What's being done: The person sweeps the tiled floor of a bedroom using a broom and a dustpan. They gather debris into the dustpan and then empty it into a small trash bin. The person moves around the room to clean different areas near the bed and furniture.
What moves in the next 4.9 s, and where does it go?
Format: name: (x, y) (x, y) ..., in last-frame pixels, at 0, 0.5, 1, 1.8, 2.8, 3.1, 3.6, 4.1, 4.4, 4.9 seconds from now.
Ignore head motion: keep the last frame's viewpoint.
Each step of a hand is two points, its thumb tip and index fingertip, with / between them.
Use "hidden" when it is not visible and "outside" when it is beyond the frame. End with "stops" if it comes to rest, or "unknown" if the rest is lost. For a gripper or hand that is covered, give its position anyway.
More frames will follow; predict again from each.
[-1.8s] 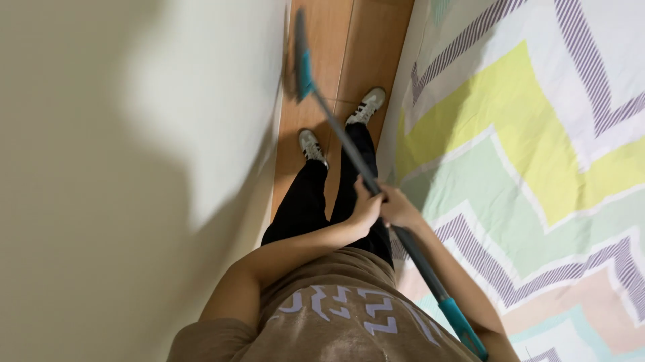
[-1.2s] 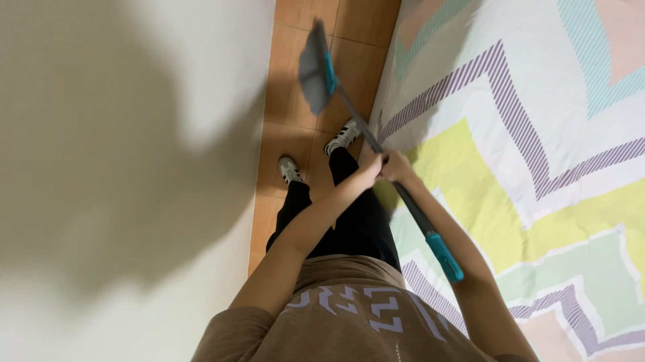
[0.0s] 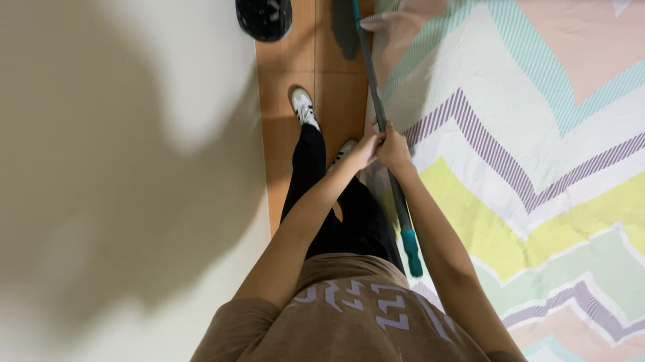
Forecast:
gray and teal broom: (379, 109) (343, 113) (342, 49) outside outside outside outside outside outside outside
left hand: (385, 132)/(376, 119) (369, 160)/(362, 147) (365, 112)/(357, 87) (432, 26)/(430, 26) outside outside outside outside outside outside
right hand: (382, 143)/(391, 118) (358, 167)/(358, 147) (357, 115)/(367, 86) (431, 14)/outside outside outside outside outside outside outside

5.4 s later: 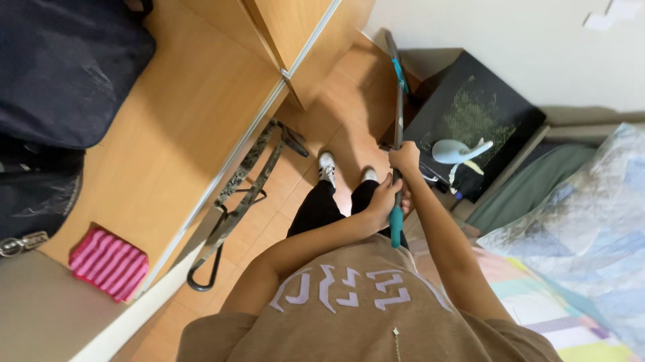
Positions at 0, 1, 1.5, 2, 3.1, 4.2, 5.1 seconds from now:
gray and teal broom: (399, 131) (413, 122) (381, 185) (383, 219) (372, 238) (355, 243) (280, 172)
left hand: (402, 180)/(404, 176) (467, 142)/(467, 141) (426, 212)/(421, 209) (448, 223)/(437, 221) (410, 241)/(420, 233) (391, 243)/(405, 237) (299, 172)/(304, 169)
right hand: (394, 151)/(395, 153) (428, 138)/(428, 132) (400, 196)/(403, 195) (405, 217)/(394, 212) (391, 231)/(392, 230) (380, 240)/(381, 237) (292, 172)/(294, 169)

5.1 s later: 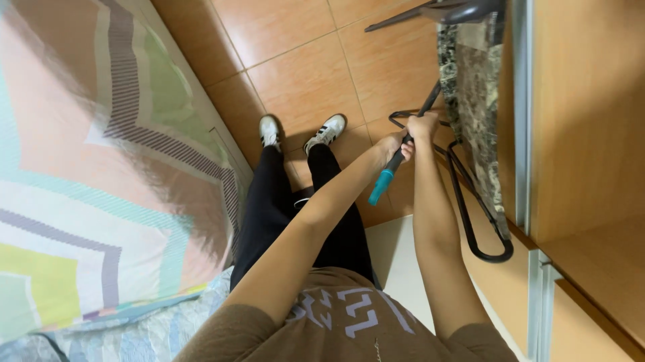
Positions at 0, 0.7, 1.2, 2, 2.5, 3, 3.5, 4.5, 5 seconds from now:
gray and teal broom: (428, 103) (380, 140) (353, 133) (360, 102) (362, 87) outside (376, 20) (312, 94) (303, 104)
left hand: (408, 124)/(412, 139) (380, 177)/(391, 185) (354, 188)/(379, 209) (342, 176)/(354, 198) (337, 131)/(349, 160) outside/(385, 13) (342, 71)/(345, 80) (315, 139)/(320, 140) (335, 145)/(354, 147)
right hand: (415, 117)/(417, 121) (379, 162)/(384, 166) (350, 163)/(352, 164) (350, 145)/(353, 145) (352, 107)/(353, 113) outside (356, 58)/(361, 61) (317, 118)/(320, 122) (322, 102)/(325, 109)

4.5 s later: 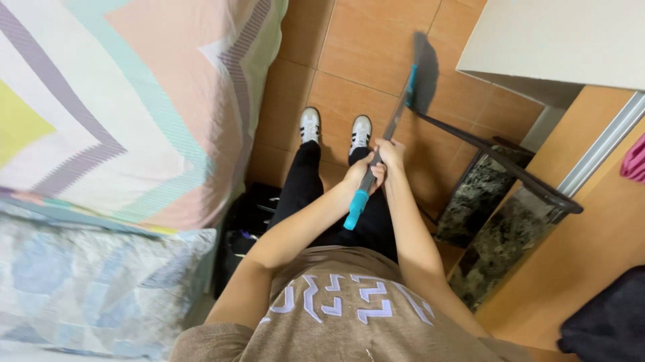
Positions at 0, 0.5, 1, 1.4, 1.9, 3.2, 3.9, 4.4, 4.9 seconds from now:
gray and teal broom: (393, 123) (425, 135) (324, 208) (327, 199) (382, 128) (396, 93) (426, 38) outside outside
left hand: (375, 152)/(381, 155) (439, 172)/(440, 178) (341, 196)/(349, 198) (349, 192)/(349, 193) (407, 139)/(402, 138) (420, 107)/(410, 100) (444, 62)/(441, 68) (411, 9)/(402, 15) outside
right hand: (379, 139)/(379, 142) (426, 140)/(424, 145) (344, 220)/(345, 220) (352, 207)/(351, 210) (406, 159)/(406, 160) (421, 123)/(413, 120) (435, 75)/(433, 82) (412, 8)/(407, 15) outside

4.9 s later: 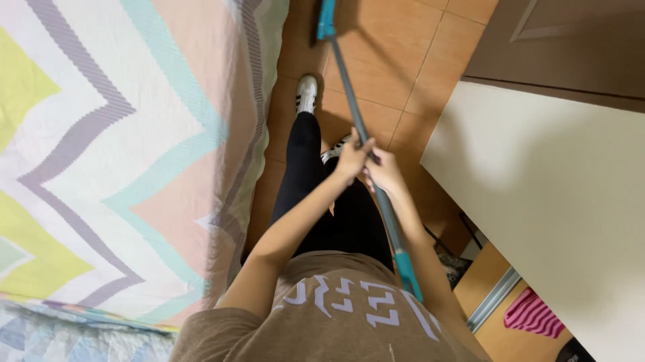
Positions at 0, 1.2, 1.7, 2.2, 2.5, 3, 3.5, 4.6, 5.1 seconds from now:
gray and teal broom: (357, 116) outside outside outside outside outside outside outside (396, 146)
left hand: (372, 139)/(366, 133) (394, 29)/(386, 34) (404, 3)/(393, 10) (488, 38)/(477, 47) outside outside outside outside outside
right hand: (363, 155)/(361, 156) (394, 17)/(387, 26) (408, 2)/(401, 7) (519, 8)/(506, 6) outside outside outside outside (371, 139)/(372, 150)

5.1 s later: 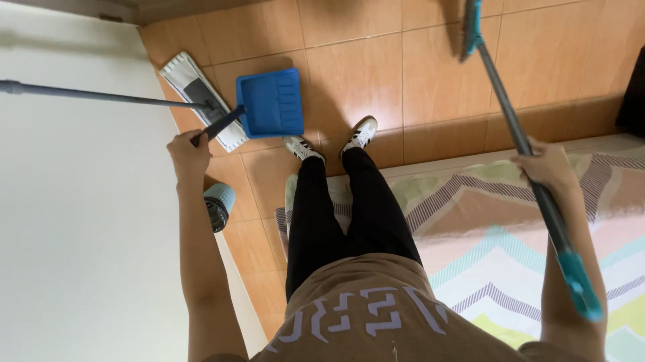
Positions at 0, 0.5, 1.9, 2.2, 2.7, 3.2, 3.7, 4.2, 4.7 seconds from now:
gray and teal broom: (512, 121) (408, 128) (318, 173) (415, 196) (310, 179) (396, 142) (297, 171) (353, 163) (298, 158)
blue long-handled dustpan: (267, 104) (291, 49) (256, 48) (237, 53) (209, 62) (218, 61) (198, 65) (181, 70) (185, 62)
left hand: (203, 134)/(204, 131) (233, 77)/(233, 79) (237, 59)/(237, 50) (212, 64)/(211, 57) (206, 70)/(205, 63) (210, 77)/(209, 69) (200, 68)/(199, 60) (177, 85)/(176, 78) (178, 65)/(174, 57)
right hand: (514, 158)/(520, 144) (400, 163)/(416, 140) (337, 243)/(343, 216) (406, 236)/(414, 222) (319, 218)/(319, 195) (393, 172)/(402, 151) (322, 239)/(325, 212) (357, 200)/(361, 176) (335, 228)/(338, 197)

